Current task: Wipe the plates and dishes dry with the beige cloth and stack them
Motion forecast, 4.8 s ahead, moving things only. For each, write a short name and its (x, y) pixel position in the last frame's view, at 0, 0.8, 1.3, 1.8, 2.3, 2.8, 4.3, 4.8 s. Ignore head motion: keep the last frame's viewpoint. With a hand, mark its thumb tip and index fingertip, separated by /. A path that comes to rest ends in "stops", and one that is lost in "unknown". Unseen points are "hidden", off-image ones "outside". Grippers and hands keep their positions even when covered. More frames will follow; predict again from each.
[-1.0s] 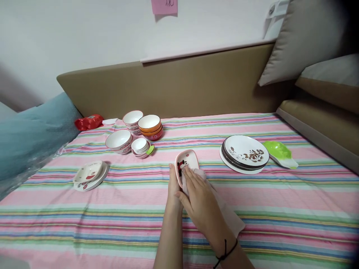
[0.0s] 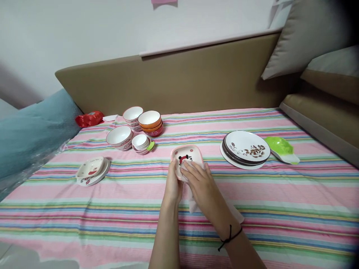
small pink square dish with cat picture: (187, 162) (178, 162) (170, 160) (182, 162) (185, 162) (188, 162) (178, 163) (176, 163)
beige cloth: (216, 194) (194, 190) (202, 200) (214, 194) (215, 192) (220, 196) (216, 191) (214, 196)
left hand: (178, 158)/(185, 156) (178, 159)/(174, 157) (169, 159)/(164, 155) (175, 158)/(176, 153) (171, 157)/(184, 157) (173, 158)/(180, 153) (161, 158)/(178, 156) unknown
right hand: (189, 180)/(178, 171) (201, 182)/(193, 164) (214, 188)/(213, 170) (189, 186)/(177, 169) (187, 187)/(175, 176) (192, 182)/(185, 165) (181, 185)/(169, 175) (171, 192)/(161, 176)

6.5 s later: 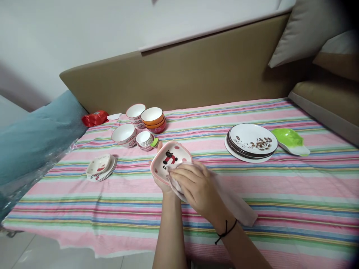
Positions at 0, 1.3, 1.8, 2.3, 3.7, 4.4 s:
small pink square dish with cat picture: (171, 164) hidden (175, 163) (188, 159) (176, 166) (194, 161)
beige cloth: (224, 196) (217, 194) (224, 198) (225, 197) stops
right hand: (181, 182)/(168, 175) (172, 191)/(164, 171) (182, 183)/(170, 171) (189, 180)/(177, 168) (186, 183)/(174, 173) (190, 178)/(185, 159)

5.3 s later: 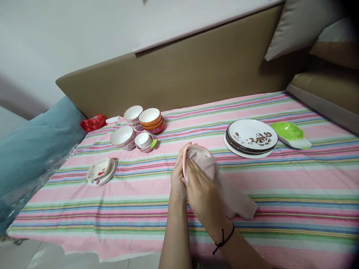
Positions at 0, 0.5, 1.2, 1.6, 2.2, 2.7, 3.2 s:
small pink square dish with cat picture: (195, 161) (180, 164) (180, 162) (171, 163) (191, 165) (189, 157) (188, 156)
beige cloth: (225, 191) (226, 191) (225, 192) (223, 193) (227, 201) (209, 199) (227, 197)
left hand: (182, 154)/(189, 145) (168, 152)/(185, 149) (169, 155)/(179, 147) (166, 156)/(175, 147) (183, 154)/(191, 146) (175, 152)/(192, 151) (171, 155)/(184, 150)
right hand: (188, 176)/(183, 159) (186, 180)/(174, 176) (179, 180)/(175, 180) (182, 186)/(170, 177) (190, 180)/(183, 173) (199, 178)/(186, 173) (185, 184)/(174, 165)

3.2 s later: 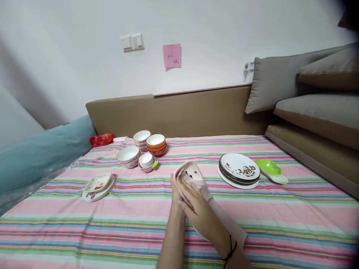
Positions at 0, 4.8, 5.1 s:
small pink square dish with cat picture: (188, 177) hidden (195, 183)
beige cloth: (219, 214) (200, 234) (200, 242)
right hand: (184, 200)/(176, 181) (194, 204)/(181, 194) (194, 198)/(188, 195)

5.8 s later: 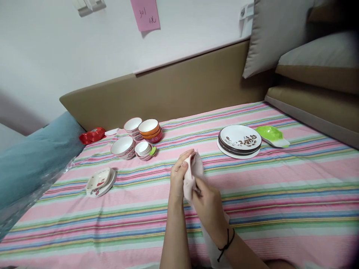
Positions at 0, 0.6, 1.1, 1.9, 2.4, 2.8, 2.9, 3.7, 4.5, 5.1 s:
small pink square dish with cat picture: (191, 165) (191, 166) (202, 161) (208, 178) (205, 182) (205, 178) (203, 177) (201, 174) (209, 176) (201, 180)
beige cloth: (201, 213) (202, 207) (210, 207) (214, 213) (214, 216) (212, 214) (213, 213) (215, 210) (215, 213) (215, 208)
left hand: (189, 159)/(194, 153) (185, 154)/(190, 156) (185, 155)/(190, 159) (206, 165)/(202, 177) (196, 160)/(193, 177) (189, 161)/(190, 176) (186, 161)/(188, 174) (186, 161)/(190, 167) (188, 155)/(197, 167) (189, 158)/(189, 174)
right hand: (195, 185)/(188, 184) (196, 186)/(187, 179) (211, 168)/(212, 166) (208, 161)/(215, 175) (207, 163)/(213, 175) (215, 156)/(216, 169) (219, 157)/(213, 167) (212, 158)/(210, 160) (223, 155)/(219, 162) unknown

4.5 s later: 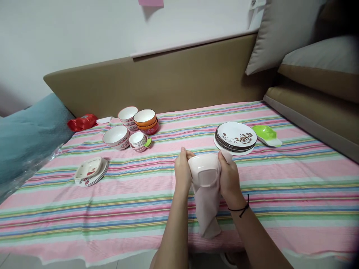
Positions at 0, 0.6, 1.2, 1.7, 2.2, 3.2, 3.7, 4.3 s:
small pink square dish with cat picture: (204, 170) (196, 173) (197, 170) (199, 174) (197, 182) (194, 166) (200, 178) (193, 176)
beige cloth: (207, 205) (208, 201) (208, 197) (209, 202) (209, 208) (202, 203) (207, 211) (209, 200)
left hand: (185, 148)/(193, 161) (185, 151)/(184, 168) (185, 149)/(183, 164) (189, 151)/(186, 168) (191, 152)/(185, 169) (176, 157)/(178, 163) (188, 153)/(187, 168) (181, 153)/(181, 169)

